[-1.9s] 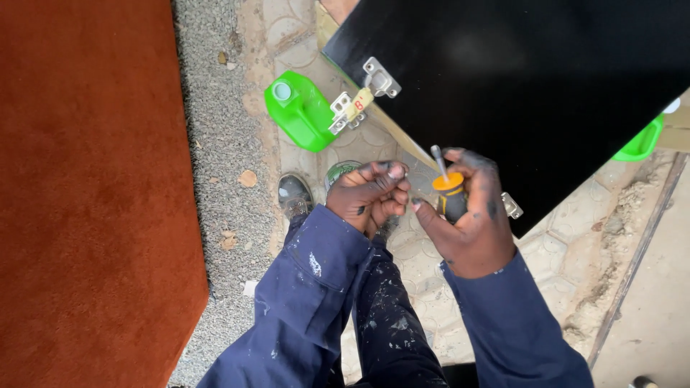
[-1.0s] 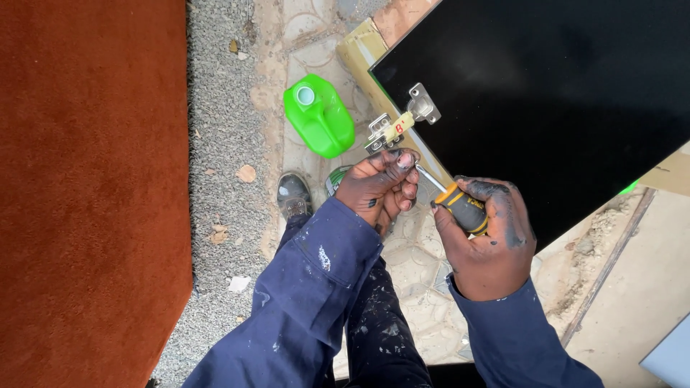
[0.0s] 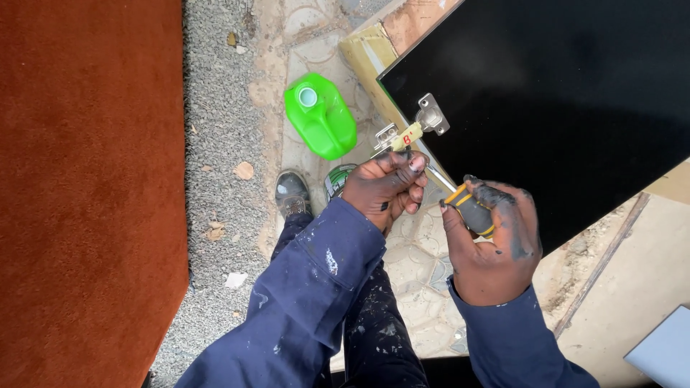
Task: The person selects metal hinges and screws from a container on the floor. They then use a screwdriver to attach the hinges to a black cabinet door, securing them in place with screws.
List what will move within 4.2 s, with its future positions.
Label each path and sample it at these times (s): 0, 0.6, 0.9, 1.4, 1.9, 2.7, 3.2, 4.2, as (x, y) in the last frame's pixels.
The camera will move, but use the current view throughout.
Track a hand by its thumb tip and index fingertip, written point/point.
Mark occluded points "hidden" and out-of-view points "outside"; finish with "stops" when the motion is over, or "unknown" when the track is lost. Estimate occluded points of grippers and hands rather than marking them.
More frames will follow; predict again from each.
stubby yellow and black screwdriver: (468, 207) (481, 149) (465, 128) (451, 117) (442, 113) (446, 115) (456, 119) (453, 112)
small metal screw: (427, 166) (435, 119) (428, 111) (423, 108) (415, 107) (420, 112) (426, 109) (428, 111)
left hand: (419, 160)/(422, 164) (376, 115)/(357, 145) (410, 134)/(370, 162) (405, 138)/(376, 163) (401, 133)/(365, 163) (392, 140)/(371, 165) stops
right hand: (447, 196)/(472, 184) (468, 152)/(486, 129) (458, 135)/(469, 116) (467, 141)/(457, 100) (449, 130)/(450, 98) (458, 125)/(466, 113) (445, 121)/(472, 141) (443, 115)/(470, 126)

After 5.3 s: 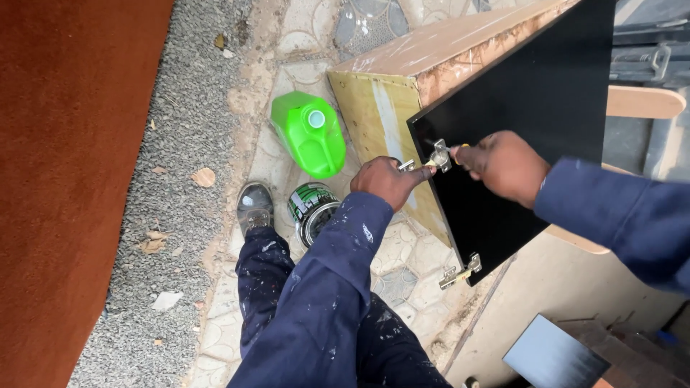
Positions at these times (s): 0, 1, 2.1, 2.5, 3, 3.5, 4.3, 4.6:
right hand: (460, 152)/(473, 170) (464, 160)/(472, 145) (463, 161)/(467, 136) (444, 169)/(471, 145) (452, 153)/(466, 152) (456, 146)/(461, 158) (460, 156)/(473, 156) (451, 148)/(469, 166)

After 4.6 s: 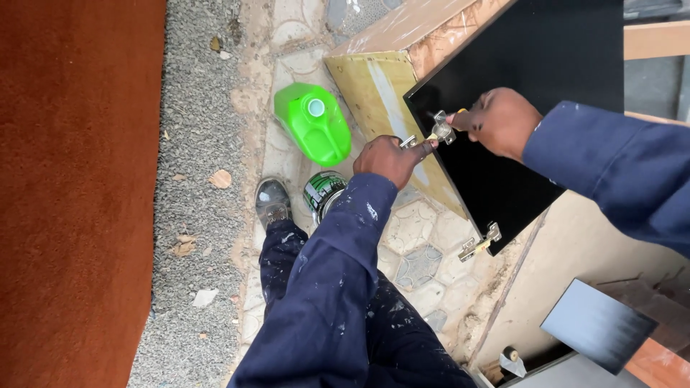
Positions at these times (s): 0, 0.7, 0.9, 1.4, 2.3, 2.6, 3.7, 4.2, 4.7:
stubby yellow and black screwdriver: (460, 116) (462, 125) (461, 126) (459, 126) (500, 130) (526, 187) (538, 193) (524, 187) (522, 185)
small metal screw: hidden hidden hidden hidden hidden hidden (508, 184) (501, 178) (495, 175)
left hand: (434, 145)/(406, 167) (434, 147)/(406, 170) (434, 148)/(404, 171) (435, 149)/(404, 171) (384, 202)/(397, 207) (449, 195)/(457, 182) (501, 176)/(493, 173) (497, 180)/(491, 170) (490, 176)/(485, 169)
right hand: (452, 122)/(473, 138) (447, 133)/(463, 117) (455, 136)/(463, 119) (449, 131)/(460, 126) (487, 146)/(490, 143) (507, 198)/(501, 173) (506, 192)/(520, 193) (499, 184)/(516, 174) (501, 182)/(515, 167)

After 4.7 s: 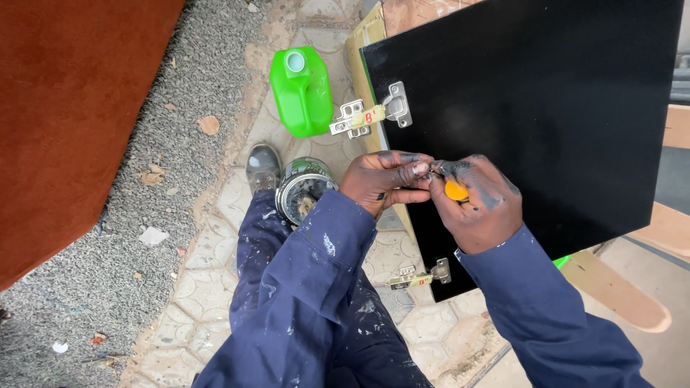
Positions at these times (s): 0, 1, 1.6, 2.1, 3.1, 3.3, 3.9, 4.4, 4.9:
stubby yellow and black screwdriver: (457, 190) (432, 168) (431, 169) (433, 165) (426, 140) (429, 145) (432, 146) (432, 142) (427, 143)
small metal screw: (431, 168) (405, 139) (407, 141) (413, 136) (402, 128) (407, 132) (407, 131) (402, 130) (401, 127)
left hand: (424, 166)/(427, 161) (398, 139)/(406, 139) (399, 137)/(410, 137) (405, 136)/(417, 140) (416, 131)/(417, 142) (416, 137)/(419, 149) (415, 136)/(430, 135) (411, 133)/(422, 133) (412, 132)/(423, 134)
right hand: (434, 178)/(455, 165) (437, 167)/(428, 140) (438, 166)/(429, 144) (431, 165)/(443, 146) (422, 157)/(438, 136) (417, 150)/(453, 136) (427, 161)/(460, 142) (424, 145)/(465, 139) (422, 166)/(442, 98)

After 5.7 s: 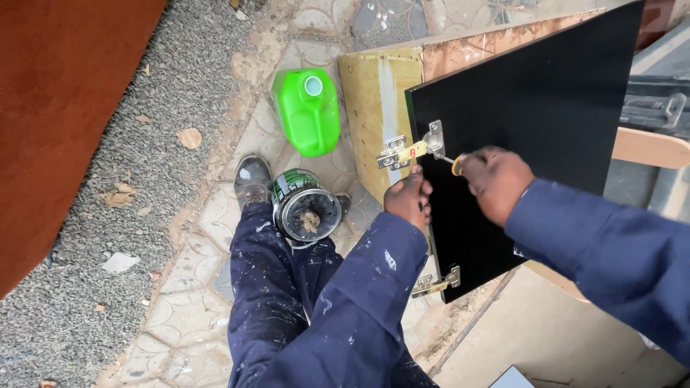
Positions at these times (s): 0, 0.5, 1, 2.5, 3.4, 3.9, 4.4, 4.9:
left hand: (417, 166)/(431, 189) (403, 175)/(419, 174) (405, 167)/(417, 184) (410, 180)/(409, 172) (410, 188)/(413, 177) (415, 188)/(416, 178) stops
right hand: (458, 162)/(464, 167) (455, 159)/(475, 158) (459, 161)/(475, 171) (457, 183)/(472, 157) (468, 176)/(477, 168) (463, 188)/(476, 155) (451, 176)/(475, 164) (447, 167)/(469, 167)

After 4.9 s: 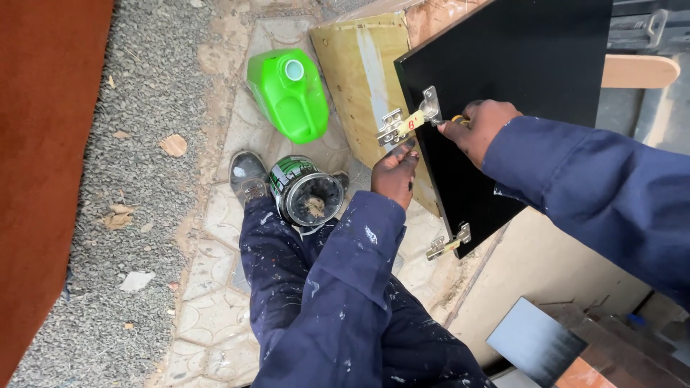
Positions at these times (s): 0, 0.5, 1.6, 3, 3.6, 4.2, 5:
stubby yellow and black screwdriver: (460, 122) (365, 167) (279, 144) hidden (322, 149) (471, 231) (523, 278)
open green plastic jug: (289, 95) (288, 88) (139, 91) (145, 102) stops
small metal screw: hidden hidden hidden (313, 72) (300, 146) (447, 224) (474, 250)
left hand: (415, 153)/(412, 143) (317, 126)/(301, 121) (171, 129)/(164, 121) (280, 117)/(289, 114) (300, 151)/(297, 147) (446, 225)/(444, 220) (471, 252)/(468, 250)
right hand: (444, 126)/(465, 122) (354, 173)/(364, 157) (276, 149)/(280, 140) (319, 82)/(322, 82) (300, 149)/(300, 146) (453, 226)/(452, 231) (515, 281)/(522, 267)

